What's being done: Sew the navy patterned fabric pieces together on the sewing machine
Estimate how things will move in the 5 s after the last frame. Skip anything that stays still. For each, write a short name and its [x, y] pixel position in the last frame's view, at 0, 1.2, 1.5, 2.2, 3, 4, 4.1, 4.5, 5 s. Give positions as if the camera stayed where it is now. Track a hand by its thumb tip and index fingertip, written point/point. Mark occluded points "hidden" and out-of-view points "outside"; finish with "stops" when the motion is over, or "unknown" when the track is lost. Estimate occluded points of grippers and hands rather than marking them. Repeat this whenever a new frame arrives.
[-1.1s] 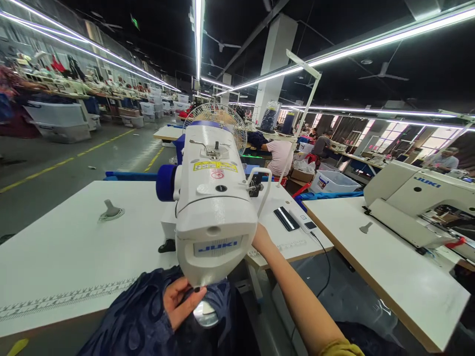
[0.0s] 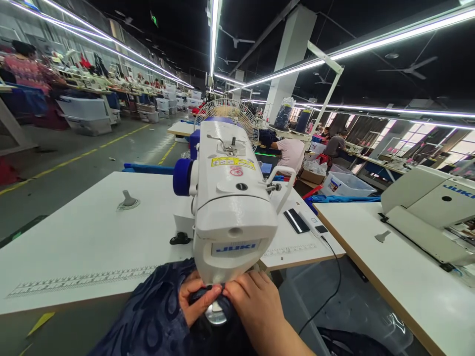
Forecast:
navy patterned fabric: [169, 316] [169, 313] [170, 316] [172, 311] [175, 307] [172, 307] [172, 308] [172, 312] [173, 311]
left hand: [222, 286]/[218, 290] [221, 286]/[217, 286] [221, 285]/[219, 287] [220, 279]/[214, 273] [216, 281]/[213, 281] [207, 276]/[205, 269] [208, 276]/[206, 271] [207, 279]/[205, 268] [208, 278]/[204, 264]
right hand: [227, 286]/[229, 290] [235, 278]/[232, 284] [228, 286]/[228, 292] [232, 281]/[231, 280] [225, 275]/[227, 260] [244, 282]/[243, 273] [244, 283]/[244, 272] [241, 277]/[241, 273] [241, 273]/[241, 270]

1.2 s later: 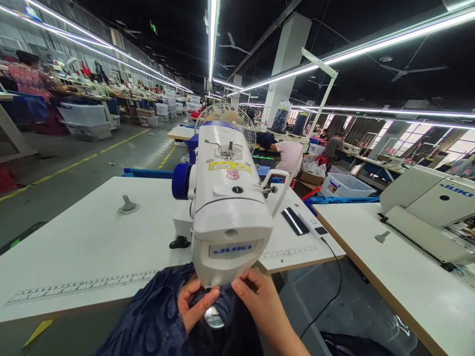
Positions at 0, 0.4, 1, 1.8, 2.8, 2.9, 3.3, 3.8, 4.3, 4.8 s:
left hand: [221, 289]/[217, 289] [221, 288]/[218, 290] [220, 282]/[214, 277] [216, 284]/[213, 285] [207, 279]/[205, 272] [207, 279]/[206, 274] [207, 282]/[205, 272] [208, 282]/[204, 268] [207, 282]/[205, 266] [211, 283]/[204, 284]
right hand: [234, 281]/[231, 287] [227, 289]/[228, 295] [231, 283]/[230, 282] [224, 278]/[226, 263] [243, 285]/[243, 275] [243, 285]/[243, 275] [240, 280]/[241, 276] [241, 276]/[241, 273] [242, 280]/[244, 275] [239, 278]/[242, 278]

